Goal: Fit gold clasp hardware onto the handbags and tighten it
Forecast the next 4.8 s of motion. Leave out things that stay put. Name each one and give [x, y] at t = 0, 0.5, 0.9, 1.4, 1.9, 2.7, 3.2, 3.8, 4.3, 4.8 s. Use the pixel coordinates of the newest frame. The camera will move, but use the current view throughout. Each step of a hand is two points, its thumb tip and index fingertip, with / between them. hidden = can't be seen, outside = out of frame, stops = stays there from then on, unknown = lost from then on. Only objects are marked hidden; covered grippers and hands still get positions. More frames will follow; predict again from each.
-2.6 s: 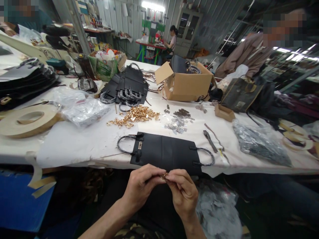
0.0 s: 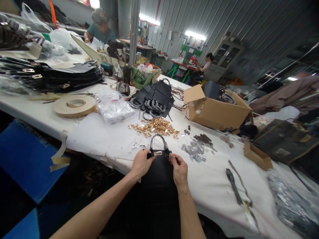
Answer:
black handbag panel with handles: [159, 191] [158, 187] [158, 187] [159, 188] [160, 188] [162, 187] [162, 184] [160, 188] [160, 184] [156, 182]
gold turn-lock clasp: [170, 157] [163, 156] [161, 156] [160, 155] [160, 156] [161, 156] [160, 155] [158, 158] [159, 157] [158, 161]
left hand: [155, 156]/[152, 157] [150, 150]/[150, 147] [150, 150]/[150, 148] [150, 150]/[150, 148] [150, 151]/[151, 149] [150, 152]/[152, 151] [150, 152]/[152, 150] [151, 153]/[153, 152] [150, 155]/[150, 152] [146, 161]/[148, 155]
right hand: [171, 155]/[169, 155] [165, 154]/[163, 154] [164, 153]/[162, 154] [162, 154]/[160, 155] [161, 157]/[159, 155] [161, 157]/[158, 156] [161, 155]/[159, 154] [159, 157]/[156, 158] [166, 155]/[164, 149] [152, 132]/[151, 132]

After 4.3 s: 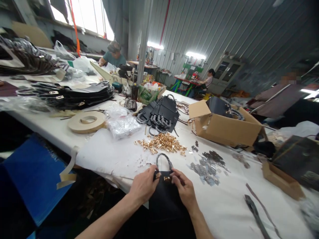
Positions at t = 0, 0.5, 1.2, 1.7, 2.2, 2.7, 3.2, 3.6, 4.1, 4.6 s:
black handbag panel with handles: [168, 212] [165, 209] [166, 224] [169, 225] [168, 222] [167, 223] [167, 225] stops
small gold strap fitting: hidden hidden [181, 156] [182, 184] [180, 184] [174, 183] [181, 180] [180, 180] [179, 179] [177, 179]
left hand: [157, 176]/[157, 172] [153, 183]/[155, 175] [156, 177]/[155, 174] [171, 173]/[173, 169] [175, 175]/[175, 174] [186, 178]/[188, 175] [172, 170]/[171, 170] [176, 174]/[168, 170] [175, 173]/[169, 173] [174, 172]/[170, 174]
right hand: [174, 176]/[172, 169] [159, 149]/[158, 150] [181, 154]/[180, 154] [184, 185]/[185, 180] [182, 186]/[180, 183] [177, 187]/[175, 183] [181, 180]/[181, 180] [181, 181]/[181, 180] [181, 182]/[179, 178] [180, 183]/[177, 178]

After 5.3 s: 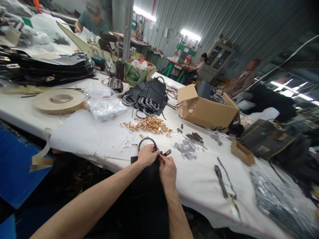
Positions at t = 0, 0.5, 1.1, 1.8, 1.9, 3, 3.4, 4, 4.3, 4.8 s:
black handbag panel with handles: [150, 194] [149, 183] [150, 182] [151, 182] [150, 183] [157, 189] [157, 190] [159, 188] stops
small gold strap fitting: hidden hidden hidden [152, 133] [153, 133] [163, 161] [163, 162] [153, 154] stops
left hand: [158, 151]/[157, 151] [157, 151]/[154, 152] [157, 152]/[154, 150] [155, 152]/[154, 150] [155, 152]/[154, 150] [161, 151]/[162, 148] [153, 152]/[152, 153] [145, 146]/[146, 152] [143, 147]/[145, 148] [141, 148]/[143, 150]
right hand: [161, 158]/[158, 154] [159, 157]/[161, 153] [149, 133]/[146, 131] [149, 134]/[152, 136] [152, 133]/[154, 135] [164, 164]/[162, 160] [164, 161]/[164, 158] [153, 157]/[154, 152] [153, 157]/[152, 153] [151, 156]/[152, 153]

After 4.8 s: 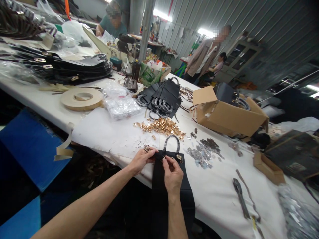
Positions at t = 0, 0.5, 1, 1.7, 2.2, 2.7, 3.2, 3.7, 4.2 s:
black handbag panel with handles: [171, 193] [171, 193] [171, 191] [177, 195] [181, 212] [197, 235] outside [200, 213] [169, 195]
small gold strap fitting: [165, 157] [163, 157] [162, 156] [164, 157] [167, 169] hidden hidden hidden hidden
left hand: [156, 151]/[157, 152] [156, 152]/[157, 153] [157, 153]/[158, 154] [158, 151]/[156, 151] [160, 167]/[161, 165] [164, 183]/[163, 163] outside/[184, 204] [168, 191]/[163, 193] [151, 157]/[156, 151]
right hand: [165, 160]/[166, 157] [163, 159]/[164, 156] [162, 158]/[161, 155] [160, 167]/[166, 157] [164, 182]/[169, 165] [208, 223]/[199, 201] outside/[209, 202] [191, 168]/[187, 150] [178, 161]/[183, 151]

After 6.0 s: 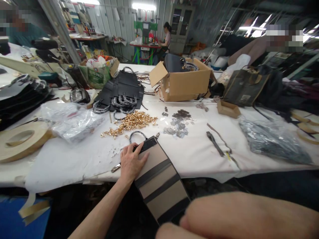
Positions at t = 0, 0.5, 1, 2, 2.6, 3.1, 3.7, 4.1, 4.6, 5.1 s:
black handbag panel with handles: [159, 186] [158, 182] [158, 177] [155, 181] [155, 182] [155, 182] [155, 183] [155, 183] [155, 184] [159, 180]
small silver backing plate: hidden hidden hidden [148, 144] [143, 146] [142, 147] [142, 147] [142, 147] [141, 149] hidden

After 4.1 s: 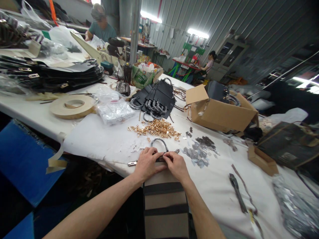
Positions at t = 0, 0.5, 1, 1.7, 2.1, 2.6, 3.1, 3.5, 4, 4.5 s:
small silver backing plate: hidden hidden hidden [196, 161] [190, 157] [180, 157] [177, 159] [176, 158] [176, 158] [171, 157]
left hand: [165, 167]/[165, 154] [163, 165]/[164, 154] [162, 165]/[163, 154] [163, 168]/[168, 156] [176, 166]/[172, 158] [175, 162]/[172, 159] [174, 162]/[171, 159] [173, 161]/[170, 160] [175, 167]/[172, 159] [173, 166]/[171, 159]
right hand: [165, 157]/[163, 158] [165, 157]/[162, 157] [185, 159]/[182, 155] [198, 161]/[197, 162] [190, 159]/[190, 157] [181, 158]/[181, 157] [179, 159]/[178, 158] [177, 160]/[177, 158] [178, 159]/[176, 159] [172, 159]/[172, 158]

